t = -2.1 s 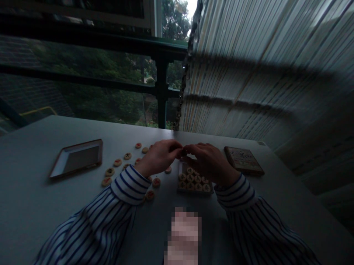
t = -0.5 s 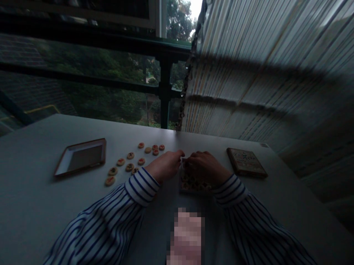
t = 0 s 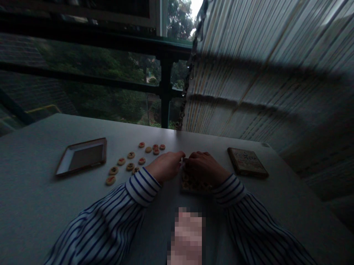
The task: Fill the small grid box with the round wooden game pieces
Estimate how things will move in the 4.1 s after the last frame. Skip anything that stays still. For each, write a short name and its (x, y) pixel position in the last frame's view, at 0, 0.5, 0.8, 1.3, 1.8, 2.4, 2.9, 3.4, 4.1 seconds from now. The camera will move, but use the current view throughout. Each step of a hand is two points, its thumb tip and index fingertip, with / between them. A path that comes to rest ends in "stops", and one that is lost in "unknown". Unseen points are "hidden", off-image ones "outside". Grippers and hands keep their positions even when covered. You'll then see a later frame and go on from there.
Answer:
left hand: (179, 163)/(185, 157) (178, 164)/(184, 157) (178, 163)/(184, 156) (178, 163)/(184, 156) (178, 163)/(183, 156) (178, 163)/(183, 156) (177, 160)/(181, 153) (171, 150)/(175, 144) (163, 139)/(163, 141)
right hand: (187, 168)/(188, 165) (187, 169)/(187, 167) (188, 169)/(187, 166) (188, 169)/(189, 169) (189, 169)/(189, 170) (189, 170)/(189, 170) (194, 162)/(194, 164) (199, 153)/(200, 155) (196, 152)/(198, 156)

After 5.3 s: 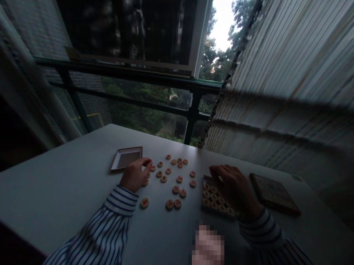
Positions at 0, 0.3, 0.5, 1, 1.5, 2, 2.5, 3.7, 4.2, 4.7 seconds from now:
round wooden game piece with black character: hidden hidden hidden hidden hidden (150, 171) (157, 164) (177, 177) (198, 177) (199, 185)
left hand: (152, 163)/(152, 163) (146, 165)/(147, 162) (149, 168)/(148, 164) (152, 174)/(151, 168) (151, 175)/(151, 169) (151, 172)/(152, 167) (156, 169)/(157, 161) (179, 180)/(177, 171) (199, 181)/(199, 170) (199, 188)/(198, 177)
right hand: (213, 174)/(210, 173) (196, 174)/(194, 176) (176, 176)/(174, 176) (171, 181)/(167, 175) (172, 182)/(168, 178) (173, 183)/(168, 178) (174, 181)/(169, 175) (208, 175)/(202, 171) (214, 175)/(209, 174) (208, 181)/(205, 182)

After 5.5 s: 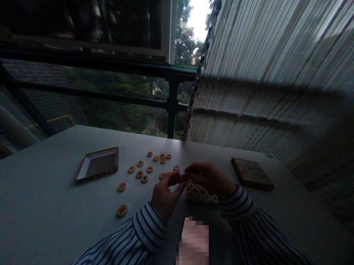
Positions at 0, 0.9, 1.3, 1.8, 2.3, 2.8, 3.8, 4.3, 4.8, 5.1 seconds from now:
round wooden game piece with black character: (183, 178) (183, 177) (183, 178) (182, 176) (182, 175) (181, 174) (194, 168) (192, 172) stops
left hand: (185, 182)/(180, 174) (182, 179)/(183, 173) (183, 179)/(183, 174) (185, 180)/(181, 174) (180, 177)/(180, 173) (179, 176)/(179, 172) (186, 190)/(189, 180) (188, 194)/(193, 184) stops
right hand: (187, 175)/(184, 176) (186, 177)/(183, 178) (186, 178)/(183, 179) (185, 177)/(183, 177) (184, 178)/(180, 174) (184, 180)/(180, 174) (195, 171)/(194, 168) (195, 173)/(195, 171) stops

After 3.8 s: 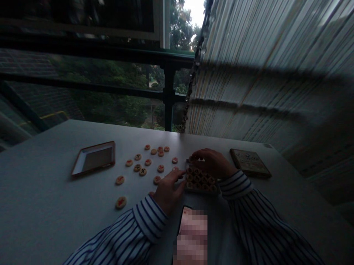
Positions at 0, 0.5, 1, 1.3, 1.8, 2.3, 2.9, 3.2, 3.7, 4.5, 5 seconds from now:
left hand: (185, 181)/(187, 172) (187, 185)/(191, 175) (186, 187)/(192, 176) stops
right hand: (193, 162)/(192, 159) (194, 164)/(193, 162) (192, 164)/(193, 164) (193, 164)/(194, 164) (194, 165)/(195, 165) (194, 165)/(195, 167) (195, 166)/(195, 166) (195, 166)/(195, 166) (197, 165)/(195, 165) (214, 164)/(211, 164) (214, 164)/(210, 164)

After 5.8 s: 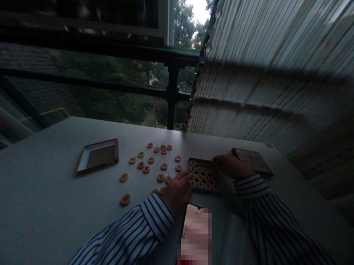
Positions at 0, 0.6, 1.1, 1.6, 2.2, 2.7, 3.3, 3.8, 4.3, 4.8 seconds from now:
round wooden game piece with black character: (146, 169) (146, 169) (146, 169) (146, 169) (146, 169) (146, 169) (147, 169) (149, 164) (153, 165) (158, 167)
left hand: (190, 187)/(195, 176) (191, 181)/(194, 172) (157, 158)/(158, 151) (148, 165)/(149, 158) (148, 173)/(149, 165) (149, 172)/(150, 166) (148, 171)/(150, 166) (150, 168)/(152, 161) (156, 168)/(156, 161) (161, 172)/(162, 164)
right hand: (217, 162)/(213, 163) (216, 155)/(212, 153) (211, 157)/(205, 153) (186, 153)/(181, 148) (164, 172)/(162, 170) (166, 172)/(161, 168) (166, 173)/(162, 169) (166, 173)/(162, 169) (167, 170)/(163, 168) (166, 169)/(166, 169)

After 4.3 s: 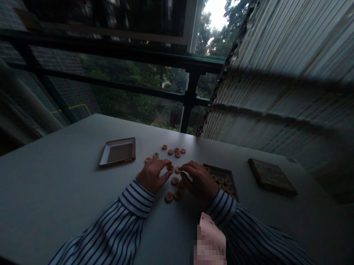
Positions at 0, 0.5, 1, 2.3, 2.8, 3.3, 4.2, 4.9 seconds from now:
round wooden game piece with black character: (170, 167) (176, 170) (179, 173) stops
left hand: (171, 170)/(172, 163) (177, 175)/(177, 168) (178, 176)/(179, 169) (179, 172)/(180, 170) (178, 170)/(178, 167) stops

